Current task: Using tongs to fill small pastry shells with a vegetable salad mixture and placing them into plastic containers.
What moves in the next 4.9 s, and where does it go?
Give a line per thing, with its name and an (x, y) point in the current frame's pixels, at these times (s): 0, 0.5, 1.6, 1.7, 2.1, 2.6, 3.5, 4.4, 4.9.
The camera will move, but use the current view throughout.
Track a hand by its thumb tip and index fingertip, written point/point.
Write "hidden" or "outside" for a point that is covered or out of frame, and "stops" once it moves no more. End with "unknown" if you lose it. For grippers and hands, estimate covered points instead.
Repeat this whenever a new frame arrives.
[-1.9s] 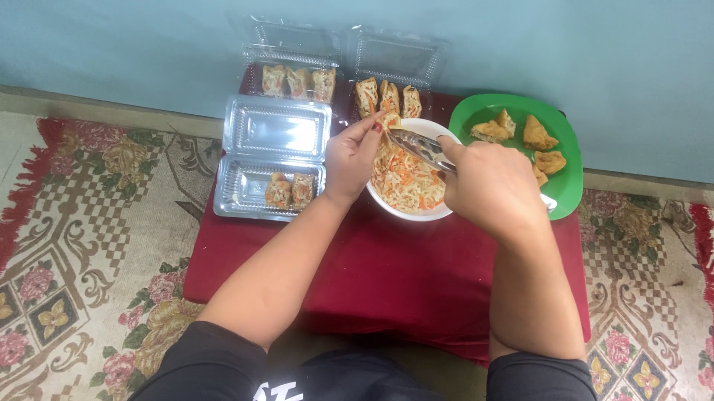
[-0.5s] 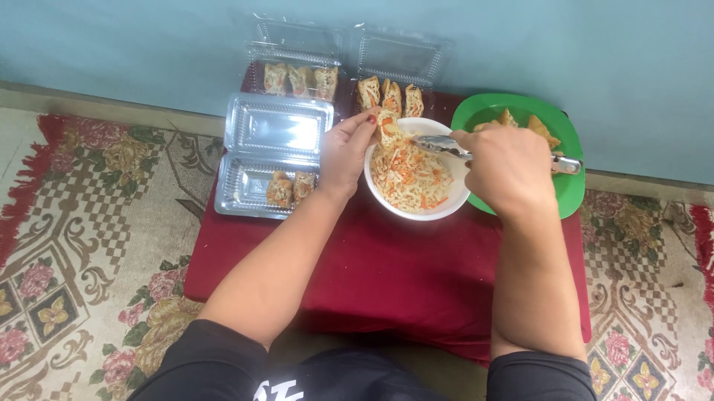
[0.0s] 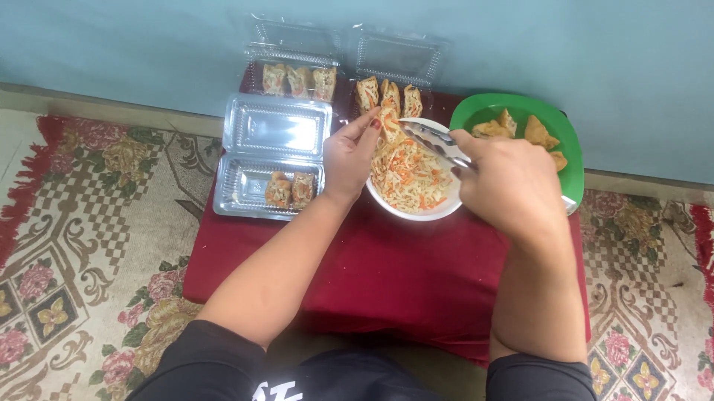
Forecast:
metal tongs: (455, 150) (436, 148) (470, 145) (469, 146) (467, 150) (466, 151) (454, 154) (469, 146) (434, 148)
left hand: (377, 125)/(378, 107) (374, 124)/(374, 108) (377, 136)/(373, 115) (377, 136)/(373, 113) (384, 136)/(376, 112) (384, 139)/(375, 114) (370, 122)/(372, 111) (370, 126)/(371, 108) (375, 121)/(372, 107)
right hand: (465, 173)/(456, 143) (446, 171)/(444, 138) (487, 174)/(480, 124) (485, 174)/(478, 125) (485, 176)/(478, 131) (484, 181)/(477, 133) (475, 174)/(455, 143) (500, 175)/(483, 134) (447, 173)/(444, 137)

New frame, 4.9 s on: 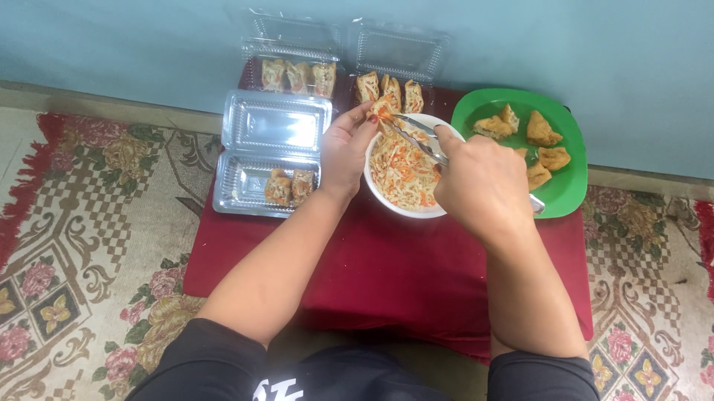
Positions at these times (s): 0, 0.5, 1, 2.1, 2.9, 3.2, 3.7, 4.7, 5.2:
metal tongs: (435, 145) (458, 145) (486, 137) (465, 156) (433, 148) (447, 147) (478, 152) (460, 165) (476, 160)
left hand: (376, 118)/(372, 104) (369, 115)/(370, 107) (379, 135)/(375, 108) (370, 128)/(375, 110) (380, 129)/(371, 101) (378, 130)/(372, 101) (368, 126)/(363, 96) (389, 134)/(370, 99) (386, 139)/(371, 104)
right hand: (448, 170)/(445, 134) (459, 169)/(461, 126) (503, 172)/(497, 118) (475, 183)/(475, 148) (440, 171)/(440, 143) (454, 173)/(450, 146) (505, 183)/(494, 139) (473, 185)/(462, 157) (502, 186)/(479, 153)

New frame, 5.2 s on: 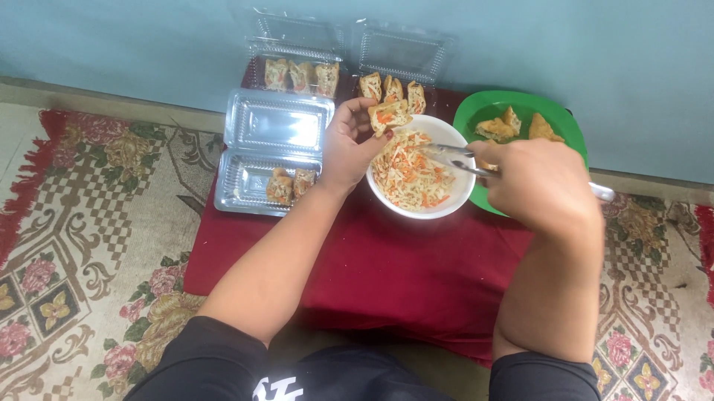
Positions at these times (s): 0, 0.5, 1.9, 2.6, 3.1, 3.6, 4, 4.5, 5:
metal tongs: (477, 162) (495, 145) (499, 157) (460, 164) (482, 158) (466, 137) (457, 143) (464, 144) (474, 150)
fried pastry shell with vegetable filling: (389, 116) (398, 126) (399, 117) (399, 118) (400, 122) (400, 129) (403, 129) stops
left hand: (388, 139)/(374, 104) (395, 149)/(387, 115) (398, 142)/(381, 115) (402, 138)/(381, 114) (397, 145)/(384, 115) (399, 151)/(388, 119) (399, 152)/(393, 121) stops
right hand: (503, 188)/(481, 154) (527, 176)/(500, 128) (523, 175)/(508, 144) (481, 181)/(459, 155) (522, 184)/(492, 147) (489, 158)/(471, 120) (477, 165)/(463, 138) (481, 166)/(470, 136) (498, 172)/(480, 126)

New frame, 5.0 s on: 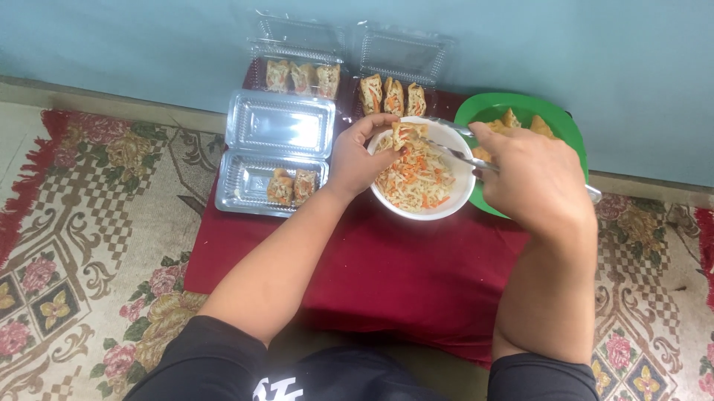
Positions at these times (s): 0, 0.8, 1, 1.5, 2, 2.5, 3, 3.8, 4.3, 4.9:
metal tongs: (474, 150) (469, 153) (461, 150) (474, 160) (465, 154) (481, 152) (500, 153) (468, 154) (464, 153) (455, 144)
fried pastry shell with vegetable filling: (406, 135) (409, 135) (409, 136) (409, 137) (406, 136) (405, 127) (402, 123) (390, 123) (401, 125) (402, 124)
left hand: (396, 157)/(394, 120) (400, 158)/(396, 123) (403, 157)/(399, 124) (403, 157)/(396, 123) (400, 159)/(396, 123) (404, 152)/(390, 121) (392, 137)/(389, 106) (370, 117)/(379, 130) (394, 152)/(400, 114) (387, 137)/(397, 116)
right hand: (499, 172)/(480, 127) (487, 178)/(481, 134) (474, 171)/(465, 136) (495, 186)/(482, 144) (483, 181)/(476, 141) (513, 181)/(490, 132) (525, 183)/(505, 128) (490, 177)/(472, 131) (491, 169)/(462, 134) (474, 157)/(461, 134)

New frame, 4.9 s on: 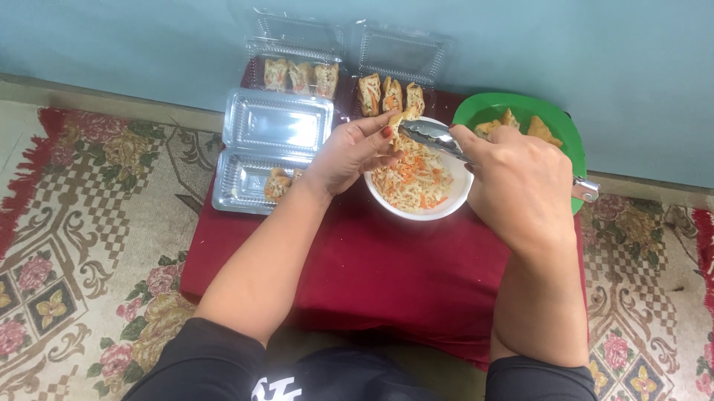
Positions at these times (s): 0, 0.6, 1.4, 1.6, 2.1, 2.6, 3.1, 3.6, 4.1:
metal tongs: (455, 144) (455, 144) (477, 160) (466, 163) (462, 158) (462, 159) (455, 156) (458, 156) (467, 155)
left hand: (387, 136)/(397, 115) (386, 132)/(397, 114) (374, 132)/(385, 104) (378, 142)/(386, 105) (376, 137)/(392, 108) (378, 138)/(393, 114) (383, 142)/(395, 117) (383, 142)/(395, 115) (383, 143)/(391, 111)
right hand: (475, 157)/(461, 133) (477, 156)/(461, 130) (505, 188)/(487, 136) (488, 188)/(467, 146) (486, 176)/(463, 136) (487, 180)/(464, 139) (488, 172)/(462, 141) (487, 170)/(466, 140) (502, 169)/(477, 138)

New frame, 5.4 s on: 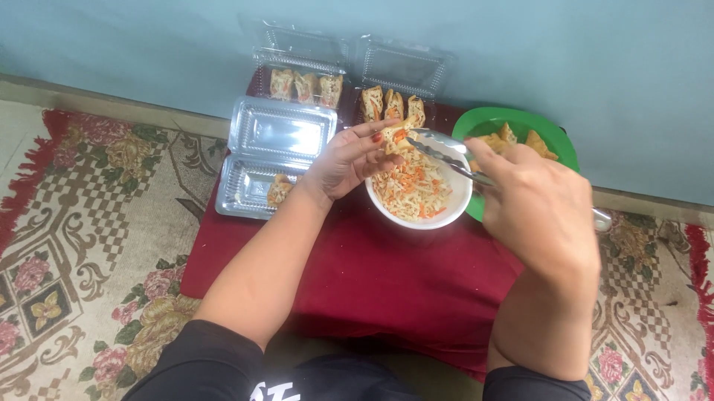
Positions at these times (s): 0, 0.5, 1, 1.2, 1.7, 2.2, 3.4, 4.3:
metal tongs: (469, 162) (459, 167) (459, 160) (462, 160) (460, 162) (458, 163) (464, 187) (442, 179)
fried pastry shell with vegetable filling: (397, 137) (400, 139) (395, 139) (395, 139) (395, 140) (397, 138) (357, 103) (369, 129)
left hand: (379, 144)/(395, 122) (380, 146)/(396, 124) (379, 141)/(395, 126) (377, 141)/(395, 126) (379, 141)/(395, 126) (378, 142)/(395, 125) (348, 119)/(341, 95) (369, 143)/(358, 117)
right hand: (494, 181)/(476, 138) (489, 187)/(463, 149) (484, 186)/(467, 140) (481, 186)/(471, 140) (483, 188)/(469, 140) (483, 185)/(467, 141) (475, 206)/(467, 180) (454, 197)/(445, 174)

